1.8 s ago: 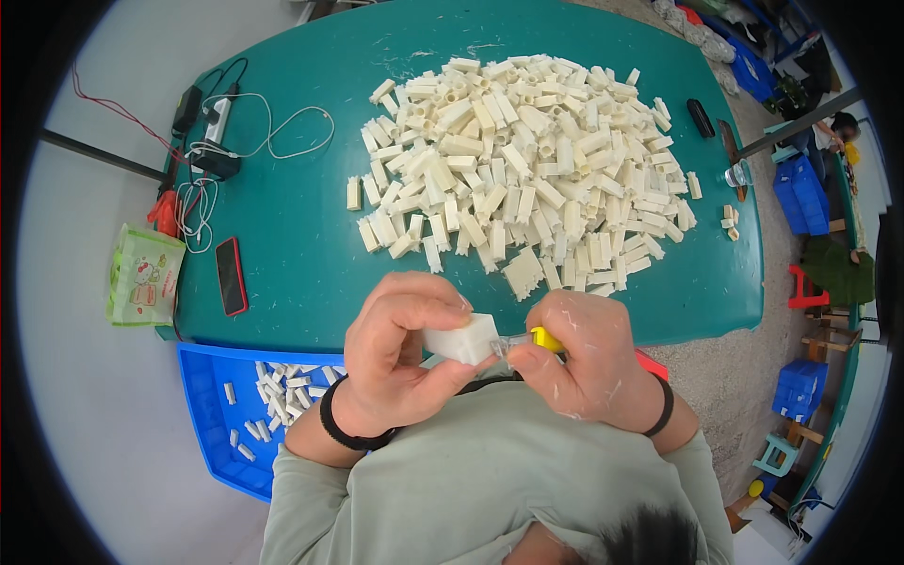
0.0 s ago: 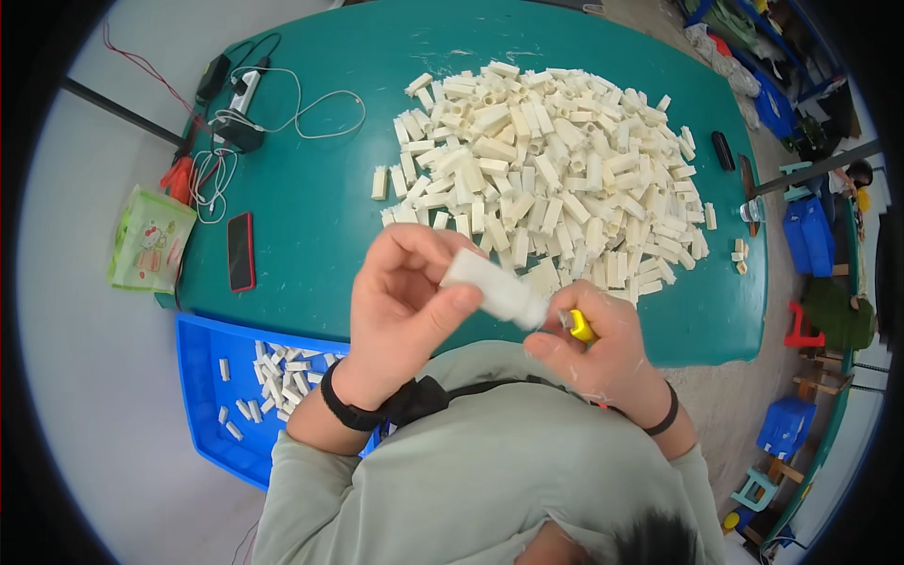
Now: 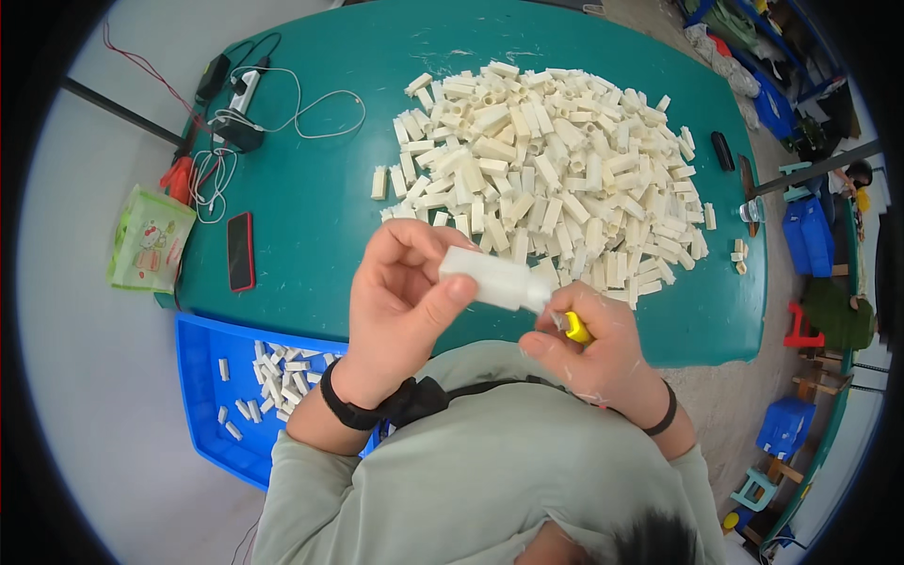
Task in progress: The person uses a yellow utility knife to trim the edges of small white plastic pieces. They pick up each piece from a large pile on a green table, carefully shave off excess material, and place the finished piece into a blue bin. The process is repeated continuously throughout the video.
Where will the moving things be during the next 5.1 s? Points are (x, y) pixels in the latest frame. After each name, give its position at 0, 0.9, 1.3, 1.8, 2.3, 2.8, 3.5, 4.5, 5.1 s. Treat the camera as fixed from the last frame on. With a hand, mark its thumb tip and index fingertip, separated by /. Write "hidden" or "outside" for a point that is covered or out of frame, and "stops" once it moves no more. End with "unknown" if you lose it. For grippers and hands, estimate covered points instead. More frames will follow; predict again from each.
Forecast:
yellow utility knife: (573, 326) (605, 322) (565, 322) (563, 322) (563, 309) (562, 307) hidden (586, 301) (560, 321)
white plastic piece: (496, 280) (514, 286) (548, 249) (538, 244) (525, 242) (516, 242) hidden hidden hidden
white plastic piece: (424, 241) (424, 241) (424, 241) (424, 241) (424, 241) (424, 241) (424, 241) (517, 272) (534, 260)
left hand: (475, 296)/(457, 240) (502, 313)/(488, 262) (507, 315)/(511, 287) (508, 312)/(510, 287) (498, 311)/(497, 290) (489, 308)/(478, 289) (349, 299)/(341, 282) (500, 298)/(492, 266) (506, 310)/(504, 296)
right hand: (525, 341)/(549, 321) (557, 339)/(572, 315) (536, 333)/(549, 325) (531, 332)/(549, 324) (526, 316)/(552, 311) (529, 313)/(550, 304) (568, 276)/(566, 282) (557, 313)/(565, 306) (532, 330)/(547, 330)

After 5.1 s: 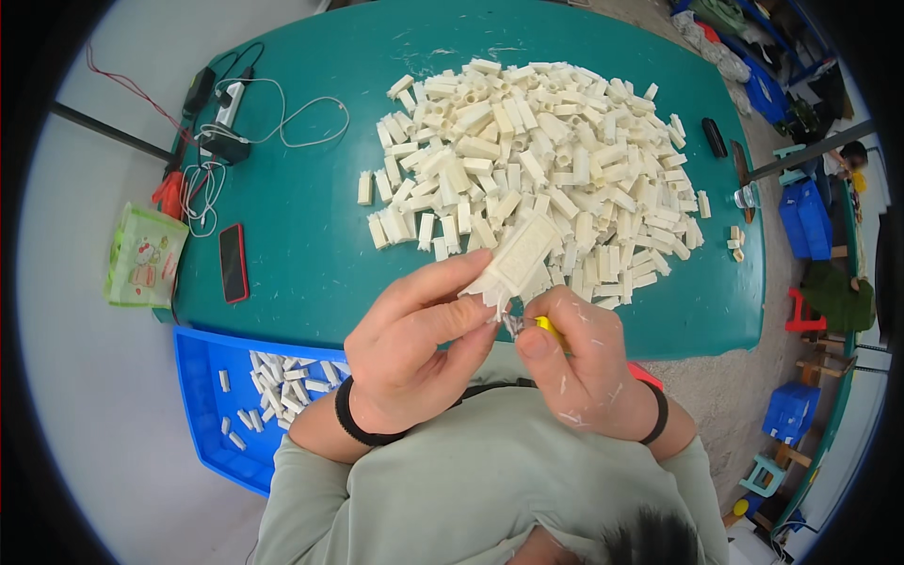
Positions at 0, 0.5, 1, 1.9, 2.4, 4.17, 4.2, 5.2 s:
yellow utility knife: (542, 325) (554, 319) (604, 311) (553, 339) (553, 338) (578, 330) (576, 331) (560, 329)
white plastic piece: (514, 263) (517, 265) (517, 290) (467, 323) (471, 330) (499, 339) (496, 333) (483, 341)
left hand: (487, 316)/(480, 302) (487, 317)/(478, 303) (469, 316)/(460, 277) (493, 337)/(464, 298) (494, 338)/(468, 303) (513, 377)/(503, 321) (512, 374)/(501, 314) (493, 365)/(482, 314)
right hand: (512, 336)/(531, 334) (523, 327)/(544, 315) (539, 311)/(555, 274) (520, 352)/(542, 341) (518, 352)/(550, 344) (540, 343)/(569, 335) (540, 344)/(569, 336) (520, 349)/(558, 329)

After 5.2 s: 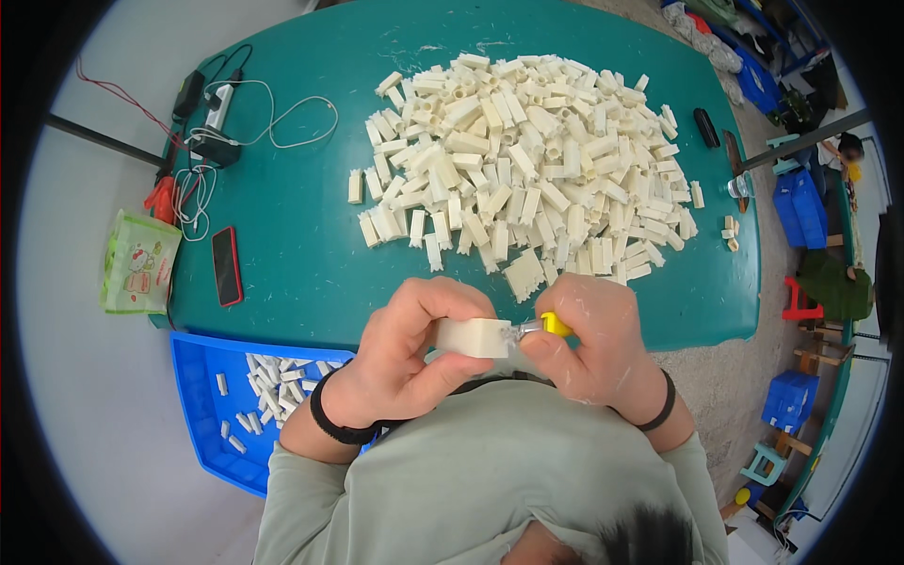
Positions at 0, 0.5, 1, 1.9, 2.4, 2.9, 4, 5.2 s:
yellow utility knife: (552, 323) (547, 309) (531, 305) (527, 270) (525, 254) (540, 296) (520, 303) (574, 295)
white plastic piece: (473, 338) (459, 310) (461, 307) hidden hidden hidden hidden hidden
white plastic piece: (369, 229) (369, 229) (369, 229) (369, 229) (414, 249) (458, 279) (486, 229) (497, 274)
left hand: (484, 362)/(472, 310) (472, 345)/(470, 287) (465, 313)/(455, 293) (367, 242)/(354, 219) (415, 264)/(405, 212) (473, 313)/(446, 247) (469, 303)/(462, 277) (458, 309)/(436, 252)
right hand: (512, 344)/(550, 323) (520, 317)/(544, 323) (499, 311)/(531, 318) (532, 251)/(541, 270) (503, 265)/(518, 270) (486, 329)/(512, 290) (489, 318)/(508, 307) (506, 302)/(523, 260)

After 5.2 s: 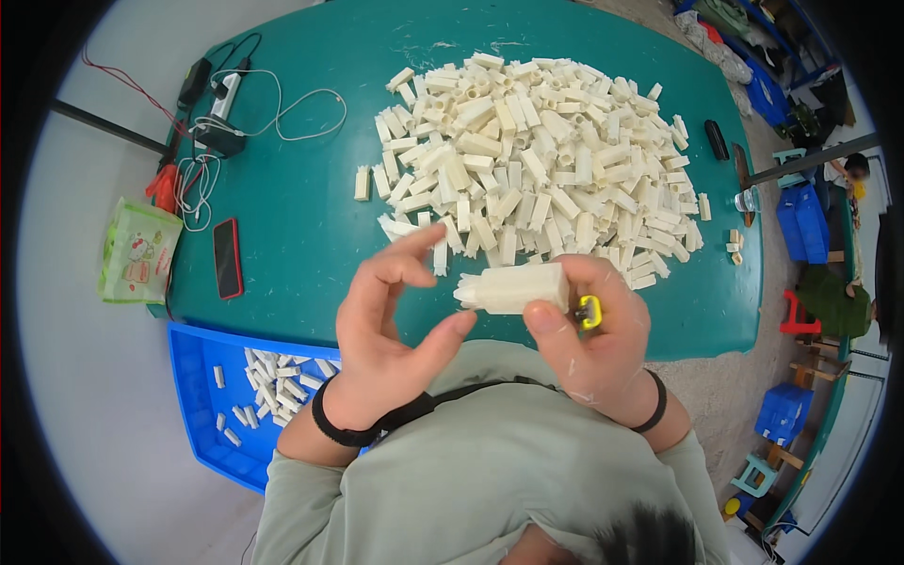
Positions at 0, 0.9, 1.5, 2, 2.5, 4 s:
yellow utility knife: (589, 312) (538, 327) (542, 328) (551, 298) (524, 325) (523, 302)
white plastic piece: (514, 288) (457, 308) (458, 328) (447, 282) (449, 312) (459, 312)
left hand: (471, 321)/(452, 262) (480, 327)/(447, 280) (484, 339)/(451, 299) (476, 323)/(462, 262) (465, 329)/(447, 277) (450, 312)/(447, 300)
right hand: (520, 316)/(539, 274) (506, 340)/(528, 330) (503, 341)/(535, 330) (521, 310)/(540, 312) (489, 343)/(520, 327) (495, 300)/(523, 308)

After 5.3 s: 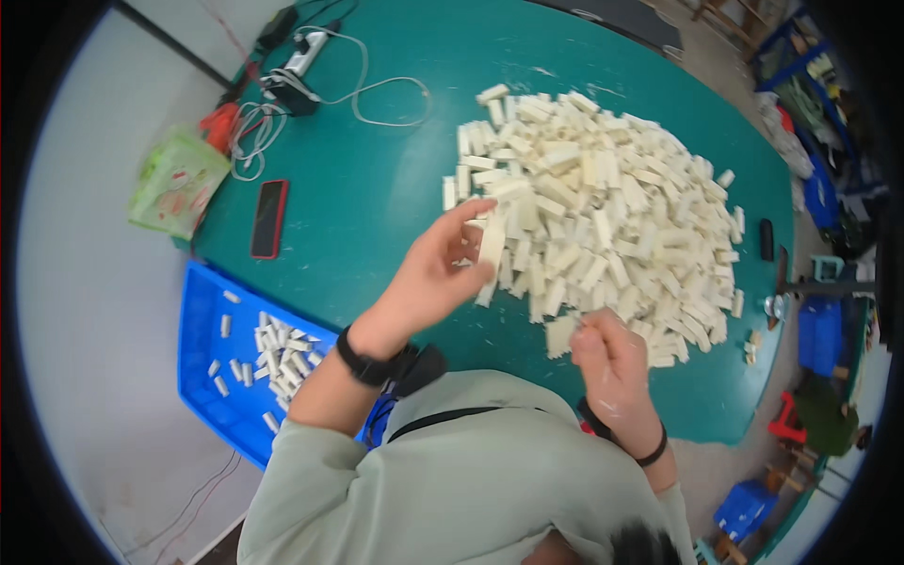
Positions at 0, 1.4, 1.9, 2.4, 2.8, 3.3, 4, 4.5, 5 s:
yellow utility knife: hidden (588, 430) (626, 424) (610, 424) (596, 422) (598, 423) (593, 432) (590, 432) (591, 422)
white plastic piece: (492, 243) (637, 456) (634, 467) (600, 464) (599, 481) (602, 473) (593, 488) (586, 492) (581, 486)
left hand: (479, 266)/(482, 205) (542, 409)/(549, 419) (540, 420)/(537, 422) (545, 419)/(575, 373) (545, 414)/(544, 383) (547, 412)/(542, 392) (543, 426)/(544, 403) (539, 431)/(543, 406) (533, 455)/(538, 423)
right hand: (576, 335)/(579, 339) (559, 439)/(575, 431) (588, 429)/(597, 407) (565, 424)/(593, 391) (571, 430)/(582, 420) (570, 430)/(587, 421) (564, 440)/(587, 430) (558, 438)/(585, 431) (571, 419)/(594, 413)

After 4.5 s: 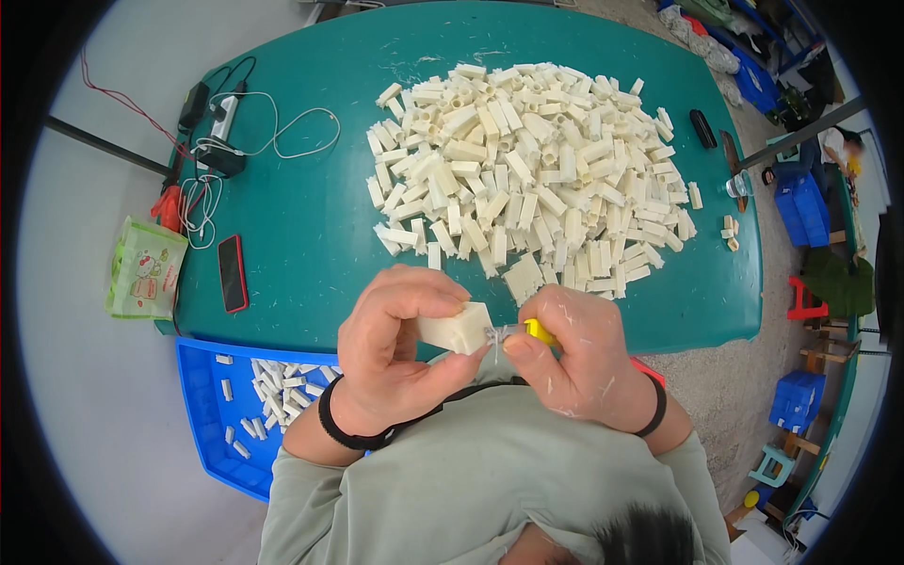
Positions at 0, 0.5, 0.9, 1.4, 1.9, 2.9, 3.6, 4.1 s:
yellow utility knife: (535, 331) (535, 321) (550, 301) (541, 321) (541, 301) (536, 303) (527, 308) (534, 288)
white plastic piece: (455, 328) (456, 331) (464, 309) (455, 307) (457, 313) (462, 310) (459, 312) (385, 321)
left hand: (480, 345)/(453, 303) (483, 371)/(461, 326) (486, 349)/(472, 282) (478, 335)/(454, 280) (473, 351)/(457, 301) (465, 318)/(453, 306) (440, 332)/(437, 257) (382, 329)/(380, 275)
right hand: (499, 344)/(534, 334) (506, 320)/(539, 314) (526, 309)/(544, 313) (504, 339)/(533, 324) (504, 314)/(539, 301) (503, 298)/(534, 309) (475, 324)/(490, 304) (490, 301)/(497, 293)

